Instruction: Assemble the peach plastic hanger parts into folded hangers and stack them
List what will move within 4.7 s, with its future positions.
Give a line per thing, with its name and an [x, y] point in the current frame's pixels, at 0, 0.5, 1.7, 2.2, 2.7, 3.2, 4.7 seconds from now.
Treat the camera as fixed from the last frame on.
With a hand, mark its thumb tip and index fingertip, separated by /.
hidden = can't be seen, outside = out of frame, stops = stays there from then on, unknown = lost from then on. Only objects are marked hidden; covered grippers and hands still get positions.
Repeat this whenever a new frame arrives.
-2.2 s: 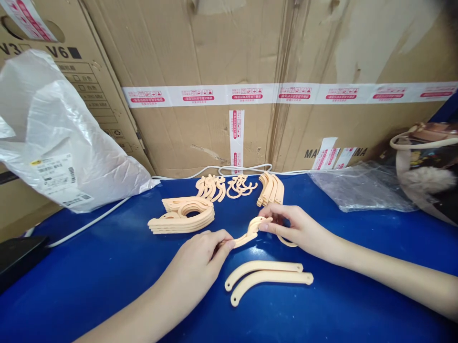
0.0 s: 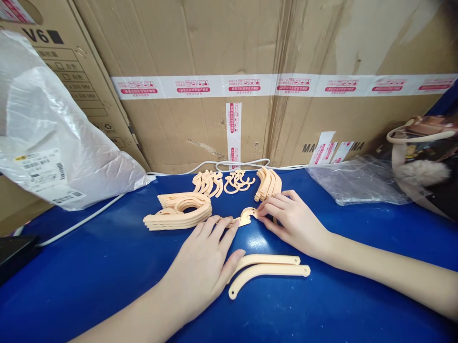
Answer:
peach plastic hanger hook: hidden [282, 228] [296, 222] [280, 214] [280, 216] [282, 215] [276, 214]
long curved peach hanger arm: [266, 270] [266, 270] [280, 278] [246, 279] [231, 243] [242, 251] [256, 248]
left hand: [241, 249]/[240, 222] [244, 252]/[244, 222] [253, 274]/[248, 277] [249, 246]/[240, 253] [239, 252]/[232, 259] [241, 260]/[241, 267] [250, 257]/[256, 246]
right hand: [260, 216]/[260, 219] [268, 202]/[268, 203] [277, 223]/[278, 224] [269, 231]/[270, 235] [272, 233]/[272, 237] [278, 227]/[274, 210] [274, 224]/[260, 195]

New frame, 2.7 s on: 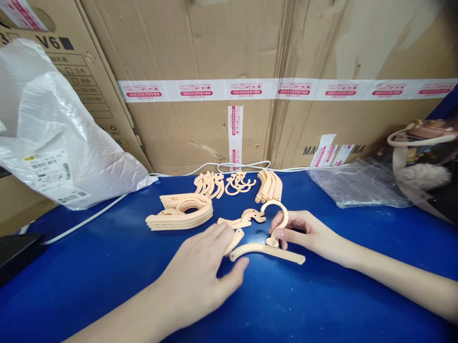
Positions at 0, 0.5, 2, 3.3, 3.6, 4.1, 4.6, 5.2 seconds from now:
peach plastic hanger hook: [281, 217] [282, 216] [277, 216] [281, 212] [282, 213] [282, 218] [282, 220] [241, 206]
long curved peach hanger arm: [232, 243] [243, 251] [257, 248] [259, 252] [260, 253] [263, 257] [255, 254] [213, 269]
long curved peach hanger arm: [266, 250] [266, 250] [266, 250] [266, 250] [266, 250] [266, 250] [266, 250] [262, 260]
left hand: [240, 252]/[232, 259] [241, 260]/[242, 267] [250, 257]/[257, 246] [252, 261]/[255, 250] [256, 262]/[260, 249] [257, 268]/[261, 253] [254, 259]/[260, 243] [248, 237]/[236, 239]
right hand: [272, 234]/[272, 238] [278, 228]/[274, 211] [274, 225]/[261, 197] [278, 220]/[264, 195] [279, 219]/[265, 199] [279, 225]/[262, 200] [276, 236]/[266, 207] [270, 256]/[263, 257]

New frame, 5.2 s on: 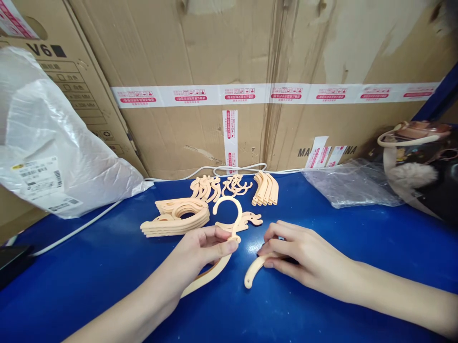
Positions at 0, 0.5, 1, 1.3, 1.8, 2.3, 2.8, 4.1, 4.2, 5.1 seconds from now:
peach plastic hanger hook: [236, 210] [242, 212] [239, 213] [240, 215] [250, 222] [245, 219] [250, 223] [265, 230] [265, 223] [273, 225]
long curved peach hanger arm: [209, 275] [213, 279] [213, 283] [212, 280] [214, 290] [212, 284] [220, 282] [247, 282] [254, 277] [278, 249]
long curved peach hanger arm: [258, 264] [264, 240] [265, 249] [265, 252] [264, 255] [261, 259] [262, 262] [269, 225] [270, 214] [269, 216]
short peach hanger end clip: [243, 224] [243, 224] [243, 224] [243, 224] [243, 224] [243, 224] [243, 224] [243, 224] [243, 224] [251, 245]
short peach hanger end clip: [251, 219] [251, 219] [251, 219] [251, 219] [251, 219] [251, 219] [251, 219] [251, 219] [251, 219] [257, 247]
left hand: [244, 242]/[232, 244] [247, 243]/[245, 245] [243, 244]/[241, 228] [244, 237]/[246, 232] [252, 251]/[254, 249] [250, 247]/[248, 248] [252, 252]/[254, 255] [255, 284]/[263, 267] [254, 284]/[256, 274] [250, 274]/[248, 233]
right hand: [266, 259]/[260, 261] [274, 241]/[272, 253] [267, 255]/[267, 261] [267, 257]/[261, 256] [266, 259]/[262, 256] [267, 264]/[267, 269] [266, 266]/[277, 278] [278, 257]/[271, 253] [282, 242]/[276, 247] [288, 220]/[279, 221]

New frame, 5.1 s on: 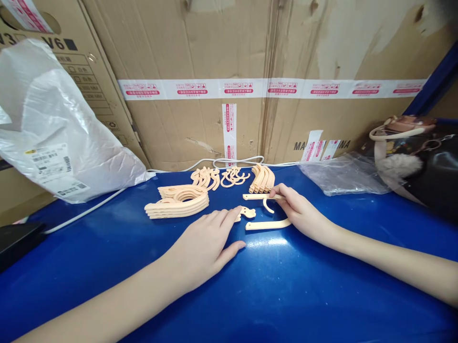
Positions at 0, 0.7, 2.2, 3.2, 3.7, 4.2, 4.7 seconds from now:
long curved peach hanger arm: [270, 225] [270, 226] [262, 233] [259, 236] [258, 235] [259, 236] [257, 239]
long curved peach hanger arm: [263, 196] [262, 202] [273, 196] [270, 200] [271, 200] [272, 198] [269, 201]
short peach hanger end clip: [244, 212] [236, 221] [241, 228] [240, 238] [240, 241] [244, 234] [241, 240]
short peach hanger end clip: [249, 213] [241, 221] [238, 222] [228, 221] stops
left hand: [244, 241]/[243, 209] [226, 229]/[227, 230] [240, 231]/[238, 245] [249, 241]/[242, 237] [248, 242]/[239, 244] [246, 234]/[239, 254] [248, 246]/[239, 246]
right hand: [280, 200]/[272, 200] [275, 200]/[268, 203] [267, 239]/[256, 228] [265, 242]/[255, 236] [265, 242]/[255, 235] [265, 244]/[254, 233] [264, 245]/[252, 237]

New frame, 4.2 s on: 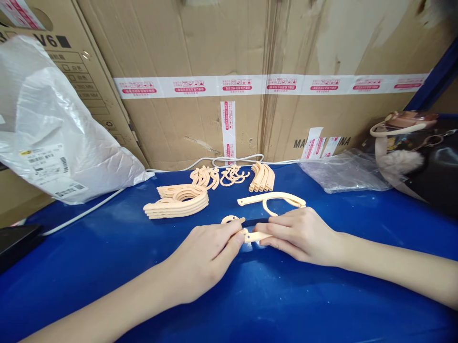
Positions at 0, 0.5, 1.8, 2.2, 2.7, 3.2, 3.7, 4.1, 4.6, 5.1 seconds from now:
peach plastic hanger hook: [266, 205] [263, 208] [263, 211] [262, 210] [252, 202] [248, 208] [250, 198] [252, 195] stops
long curved peach hanger arm: [259, 235] [258, 239] [257, 240] [257, 244] [257, 228] [257, 235] [252, 250] [252, 248] [254, 254] [256, 252]
long curved peach hanger arm: [272, 196] [269, 200] [269, 204] [267, 203] [253, 195] [249, 200] [255, 191] [257, 189] stops
short peach hanger end clip: [244, 233] [241, 239] [240, 246] [235, 244] [230, 242] [228, 247] [202, 206] [228, 212] [243, 225] [256, 230]
left hand: [246, 234]/[239, 254] [248, 246]/[239, 246] [244, 247]/[233, 255] [250, 251]/[242, 253] [240, 239]/[237, 239] [239, 243]/[231, 245] [223, 240]/[239, 237] [237, 237]/[235, 229] [235, 244]/[247, 234] [226, 246]/[259, 247]
right hand: [266, 244]/[254, 233] [264, 244]/[252, 236] [264, 245]/[253, 241] [264, 249]/[252, 243] [269, 220]/[266, 218] [268, 210]/[261, 210] [267, 208]/[261, 208] [267, 207]/[268, 211] stops

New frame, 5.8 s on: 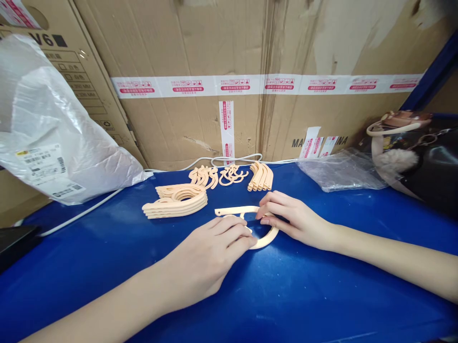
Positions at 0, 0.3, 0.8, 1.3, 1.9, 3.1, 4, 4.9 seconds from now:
peach plastic hanger hook: [243, 216] [252, 233] [275, 272] [272, 273] [245, 262] hidden hidden hidden
long curved peach hanger arm: [261, 243] [267, 252] [250, 299] [245, 298] [214, 276] hidden hidden hidden
long curved peach hanger arm: [244, 210] [247, 226] [314, 305] [313, 307] [260, 316] [254, 239] [254, 225] [256, 226]
short peach hanger end clip: [253, 239] [252, 245] [251, 254] [248, 244] [245, 230] [233, 199] [232, 197] [237, 201]
short peach hanger end clip: [227, 219] [227, 219] [223, 222] [224, 223] [278, 182] [274, 206] [277, 213] [277, 217]
left hand: [234, 248]/[258, 246] [244, 266]/[263, 260] [246, 262]/[253, 272] [245, 261]/[244, 259] [230, 240]/[242, 235] [253, 246]/[241, 251] [252, 232]/[243, 241] [251, 236]/[258, 234]
right hand: [264, 220]/[257, 222] [263, 228]/[260, 230] [243, 222]/[240, 217] [234, 220]/[237, 215] [277, 164]/[281, 172] [270, 215]/[278, 221] [268, 219]/[278, 229] [270, 222]/[272, 227]

